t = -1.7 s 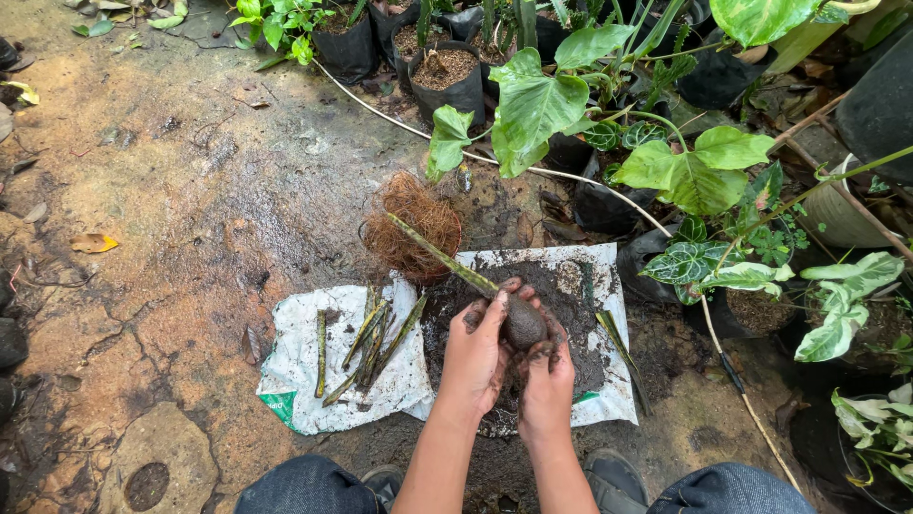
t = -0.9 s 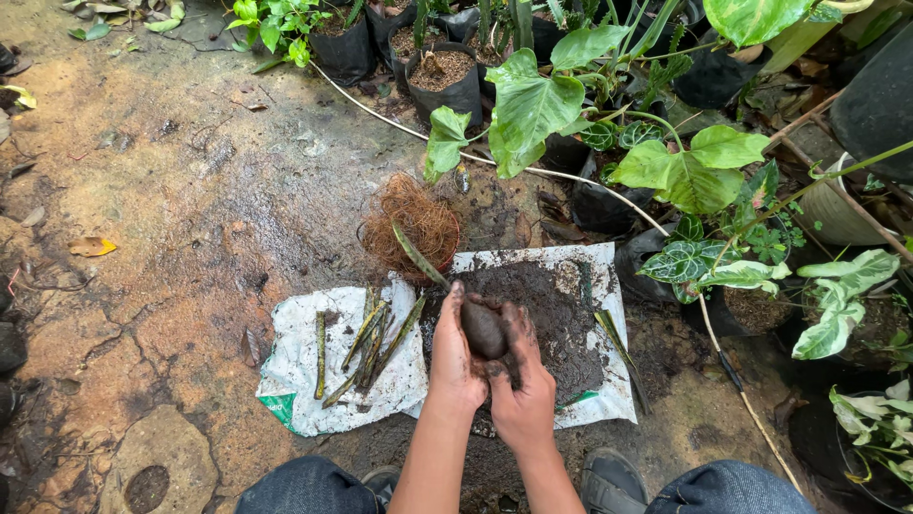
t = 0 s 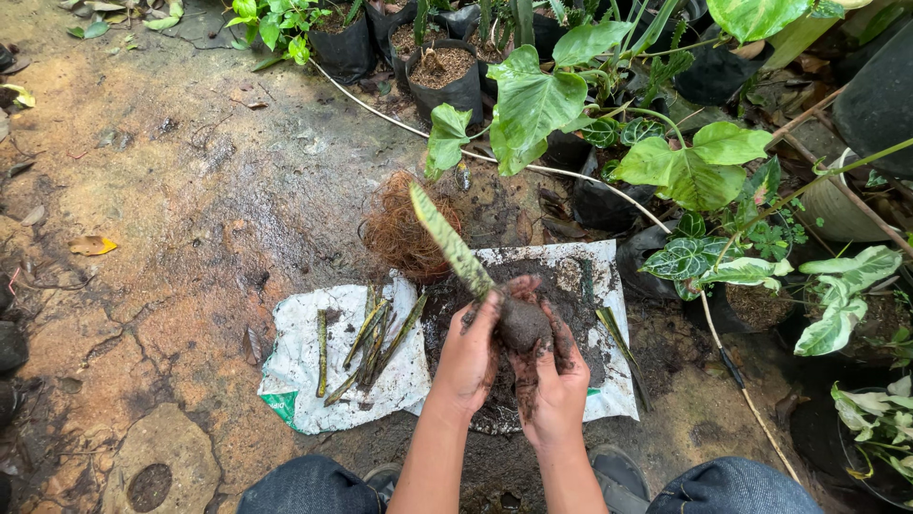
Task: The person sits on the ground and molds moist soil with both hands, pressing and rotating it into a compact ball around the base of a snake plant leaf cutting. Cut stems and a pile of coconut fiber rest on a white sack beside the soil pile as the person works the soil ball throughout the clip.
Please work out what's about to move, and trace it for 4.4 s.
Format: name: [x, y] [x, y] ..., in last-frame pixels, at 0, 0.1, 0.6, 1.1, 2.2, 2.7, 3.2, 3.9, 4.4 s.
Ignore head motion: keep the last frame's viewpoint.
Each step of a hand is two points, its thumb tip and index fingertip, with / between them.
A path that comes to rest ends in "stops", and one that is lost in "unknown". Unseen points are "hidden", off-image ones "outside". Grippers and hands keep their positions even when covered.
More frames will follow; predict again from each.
soil ball with snake plant leaf cutting: [519, 323] [520, 322] [525, 320] [517, 326] [521, 324] [516, 330] [508, 330] [487, 319] [500, 333]
left hand: [495, 294]/[525, 287] [496, 292]/[526, 294] [503, 297]/[527, 285] [505, 299]/[509, 294] [505, 299]/[515, 277] [509, 302]/[526, 301] [499, 299]/[514, 298] [455, 281]/[478, 294] [482, 290]/[499, 302]
right hand: [540, 339]/[540, 308] [539, 339]/[539, 308] [544, 336]/[543, 308] [519, 345]/[528, 315] [529, 342]/[530, 312] [536, 341]/[529, 318] [524, 344]/[525, 318] stops

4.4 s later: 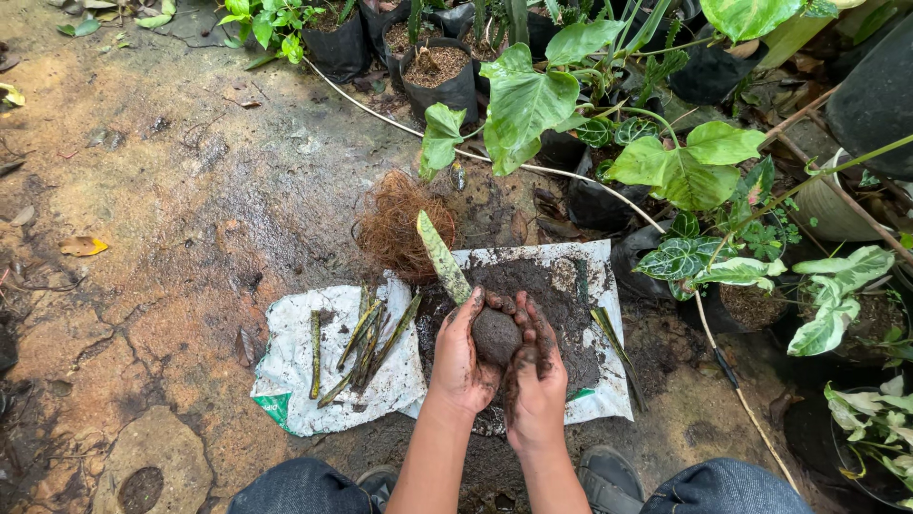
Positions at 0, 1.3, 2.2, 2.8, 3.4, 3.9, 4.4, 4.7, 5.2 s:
right hand: [522, 345]/[528, 303] [521, 340]/[511, 317] [521, 342]/[509, 321] [519, 342]/[513, 318] [517, 349]/[516, 310] [510, 346]/[516, 310] [512, 350]/[512, 314] [499, 355]/[513, 311] [499, 352]/[519, 310]

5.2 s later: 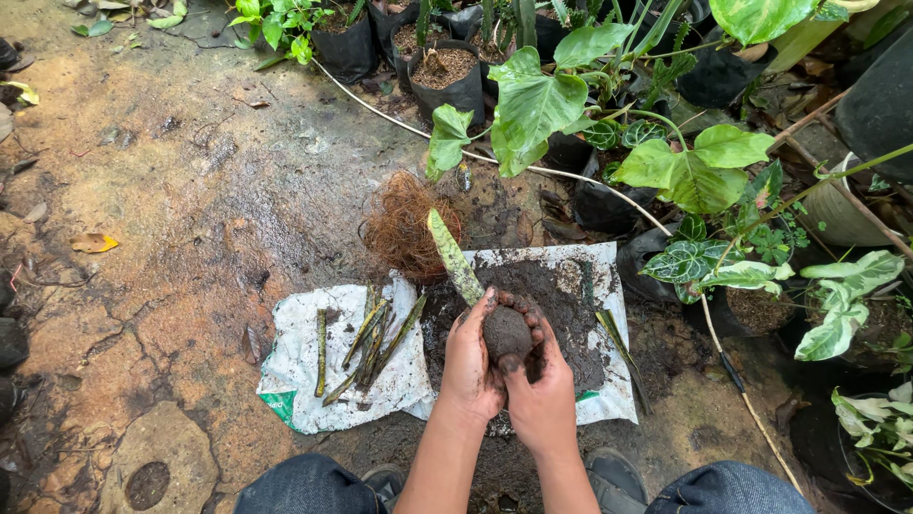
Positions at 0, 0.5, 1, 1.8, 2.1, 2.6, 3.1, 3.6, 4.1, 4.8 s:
soil ball with snake plant leaf cutting: [505, 333] [509, 331] [510, 331] [505, 329] [540, 357] [535, 350] [526, 350] [525, 346] [511, 347] [537, 356]
left hand: [488, 294]/[507, 302] [492, 296]/[507, 303] [493, 293]/[515, 300] [478, 292]/[501, 304] [517, 308]/[534, 329] [519, 310]/[537, 321] [504, 319]/[529, 330] [502, 311]/[530, 308] [487, 304]/[496, 298] [523, 329]/[531, 320]
right hand: [504, 353]/[524, 311] [505, 350]/[510, 319] [511, 358]/[542, 309] [515, 348]/[536, 307] [681, 368]/[631, 292] [607, 333]/[593, 252] [593, 321]/[584, 240] [620, 300]/[571, 248] [616, 326]/[572, 266] [600, 297]/[537, 278]

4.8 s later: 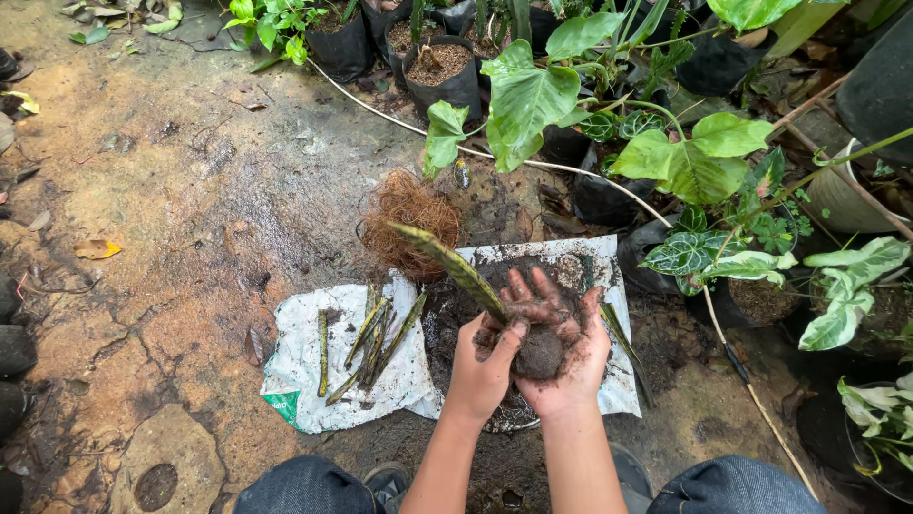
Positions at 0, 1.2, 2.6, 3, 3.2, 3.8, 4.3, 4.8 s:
soil ball with snake plant leaf cutting: [536, 351] [551, 347] [518, 346] [533, 350] stops
left hand: [522, 325]/[530, 316] [541, 334]/[547, 321] [508, 313]/[525, 317] [532, 324]/[550, 321] [523, 320]/[546, 319] [513, 314]/[549, 310] [487, 306]/[526, 293] [523, 324]/[546, 302]
right hand: [598, 290]/[535, 273] [625, 292]/[552, 271] [605, 303]/[539, 289] [600, 312]/[563, 268] [602, 308]/[560, 265] [611, 311]/[564, 267] [608, 316]/[573, 265] [614, 320]/[582, 268]

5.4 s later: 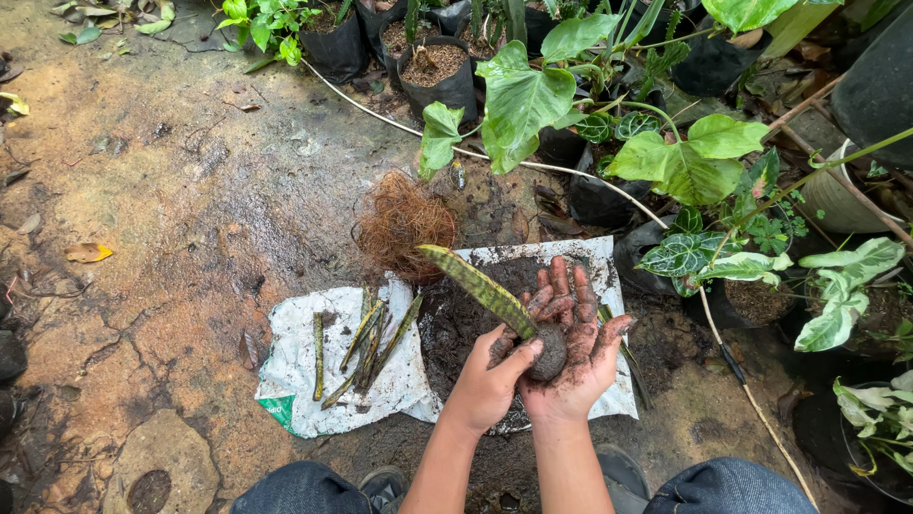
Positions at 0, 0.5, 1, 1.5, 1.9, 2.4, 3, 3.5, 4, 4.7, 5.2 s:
left hand: [538, 345]/[546, 317] [528, 347]/[528, 324] [529, 350]/[545, 332] [520, 354]/[521, 328] [523, 343]/[537, 324] [522, 334]/[536, 306] [525, 319]/[533, 286] [509, 336]/[518, 313] [522, 332]/[538, 313] [538, 331]/[554, 306] [531, 326]/[543, 290]
right hand: [632, 321]/[576, 270] [629, 315]/[569, 271] [629, 310]/[566, 269] [628, 306]/[560, 268] [631, 304]/[562, 265] [630, 308]/[567, 263] [625, 313]/[566, 267] [627, 317]/[575, 276] [621, 333]/[579, 277] [597, 323]/[565, 265] [583, 336]/[565, 273]

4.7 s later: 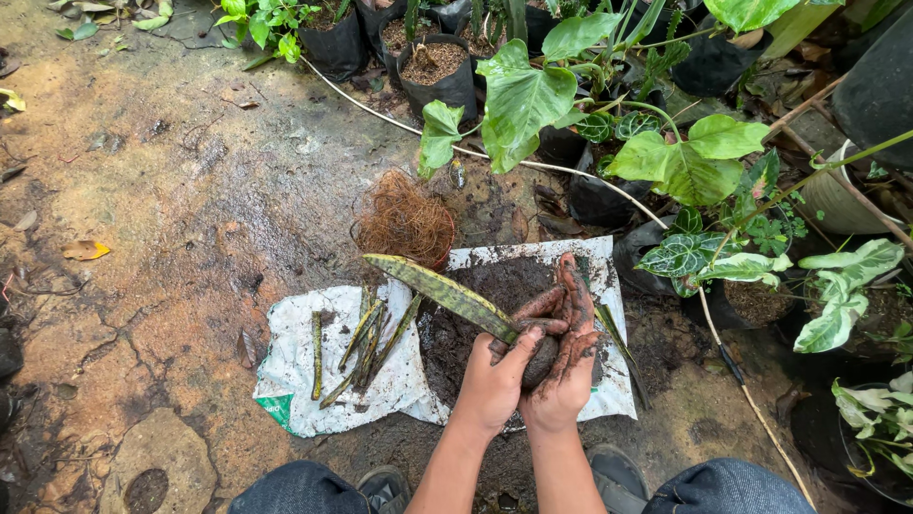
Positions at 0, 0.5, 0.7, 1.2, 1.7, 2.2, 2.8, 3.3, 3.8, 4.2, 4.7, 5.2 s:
left hand: [538, 331]/[554, 306] [531, 326]/[543, 290] [531, 322]/[548, 297] [537, 324]/[545, 302] [533, 323]/[551, 313] [555, 339]/[554, 309] [532, 318]/[524, 328] [541, 331]/[521, 288] [531, 324]/[542, 317] [537, 334]/[544, 301] [549, 329]/[537, 306] [518, 317]/[532, 303]
right hand: [598, 324]/[566, 265] [583, 337]/[565, 273] [595, 340]/[573, 273] [582, 330]/[562, 276] [594, 330]/[555, 275] [610, 328]/[562, 270] [603, 315]/[553, 272] [607, 328]/[555, 270] [616, 324]/[566, 270] [630, 328]/[562, 267] [627, 337]/[585, 277] [624, 337]/[574, 269]

